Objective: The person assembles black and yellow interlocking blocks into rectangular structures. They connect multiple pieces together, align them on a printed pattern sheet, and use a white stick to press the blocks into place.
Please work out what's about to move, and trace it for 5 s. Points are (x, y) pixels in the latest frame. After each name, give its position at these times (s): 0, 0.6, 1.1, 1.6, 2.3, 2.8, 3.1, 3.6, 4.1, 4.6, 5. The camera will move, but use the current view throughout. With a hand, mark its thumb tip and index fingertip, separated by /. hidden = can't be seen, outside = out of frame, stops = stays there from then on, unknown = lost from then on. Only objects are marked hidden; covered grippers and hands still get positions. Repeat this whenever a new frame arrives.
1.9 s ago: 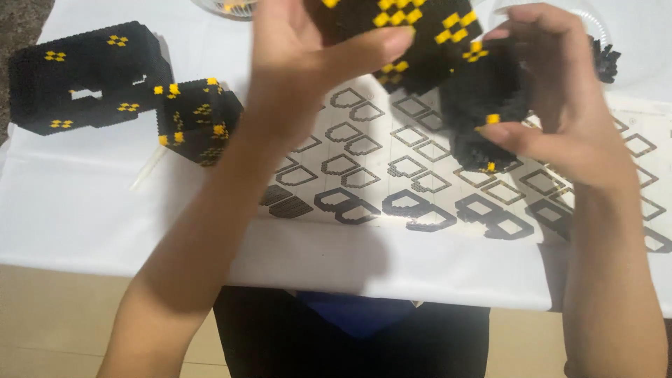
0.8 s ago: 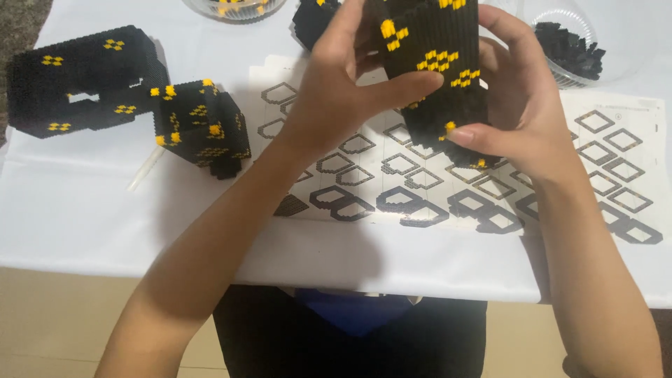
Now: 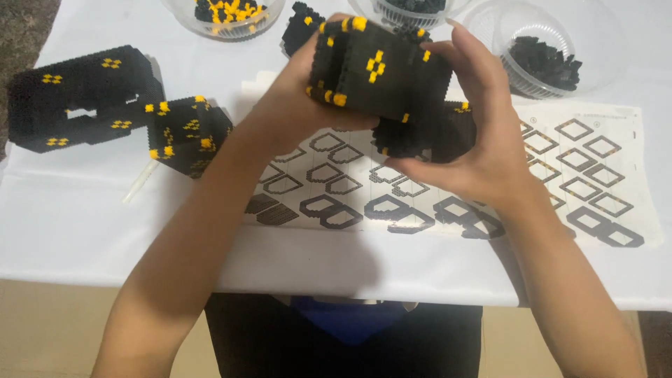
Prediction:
tall hollow black and yellow block structure: (378, 71) (372, 71) (369, 77) (368, 90) (387, 85) (400, 73) (411, 72) (411, 80) (406, 82) (407, 82) (414, 70)
short black block base piece: (404, 136) (397, 135) (387, 140) (369, 151) (381, 138) (379, 135) (379, 135) (379, 134) (379, 134) (378, 133) (380, 126)
left hand: (378, 126)/(373, 43) (375, 122)/(365, 45) (370, 123)/(363, 48) (372, 138)/(371, 71) (394, 125)/(373, 57) (399, 108)/(381, 52) (388, 104)/(377, 35) (380, 122)/(376, 39) (375, 120)/(373, 40) (369, 117)/(372, 38) (367, 108)/(383, 35)
right hand: (392, 160)/(456, 34) (385, 158)/(446, 35) (377, 160)/(425, 45) (370, 174)/(397, 65) (390, 163)/(409, 59) (411, 117)/(449, 30) (415, 110)/(455, 28) (423, 112)/(455, 34) (419, 125)/(451, 38) (422, 119)/(452, 37) (427, 122)/(470, 48)

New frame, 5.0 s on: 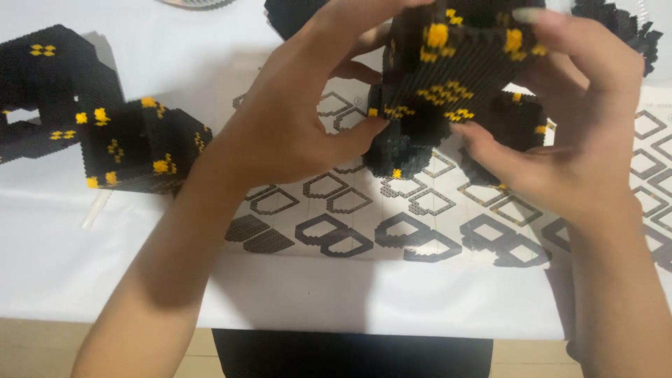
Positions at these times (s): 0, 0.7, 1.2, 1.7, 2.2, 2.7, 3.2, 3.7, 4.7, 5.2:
tall hollow black and yellow block structure: (454, 61) (434, 78) (430, 84) (430, 86) (435, 85) (427, 91) (424, 104) (413, 108) (399, 132) (401, 123)
short black block base piece: (401, 149) (398, 156) (399, 157) (398, 154) (398, 152) (397, 155) (402, 163) (395, 170) (367, 193) (357, 191)
left hand: (381, 112)/(413, 9) (370, 127)/(444, 38) (365, 131)/(439, 37) (375, 132)/(414, 48) (372, 129)/(406, 37) (371, 143)/(400, 52) (383, 154)/(423, 64) (368, 148)/(425, 40) (385, 191)/(428, 80) (401, 197)/(431, 87)
right hand: (465, 132)/(548, 29) (445, 137)/(476, 77) (441, 135)/(471, 59) (443, 139)/(482, 55) (449, 135)/(509, 39) (446, 147)/(473, 55) (443, 154)/(476, 50) (424, 165)/(433, 66) (402, 201)/(400, 120) (416, 174)/(413, 97)

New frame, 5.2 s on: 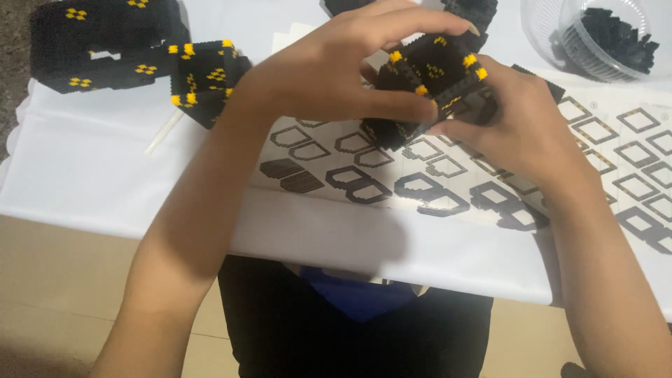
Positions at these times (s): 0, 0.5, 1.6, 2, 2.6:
short black block base piece: (391, 128) (400, 127) (417, 145) (385, 106) (386, 106)
left hand: (430, 122)/(463, 31) (425, 132)/(475, 42) (405, 137)/(464, 16) (404, 147)/(440, 32) (395, 136)/(442, 35)
right hand: (438, 131)/(442, 65) (418, 141)/(428, 65) (423, 155)/(432, 71) (431, 147)/(443, 52) (433, 147)/(445, 47)

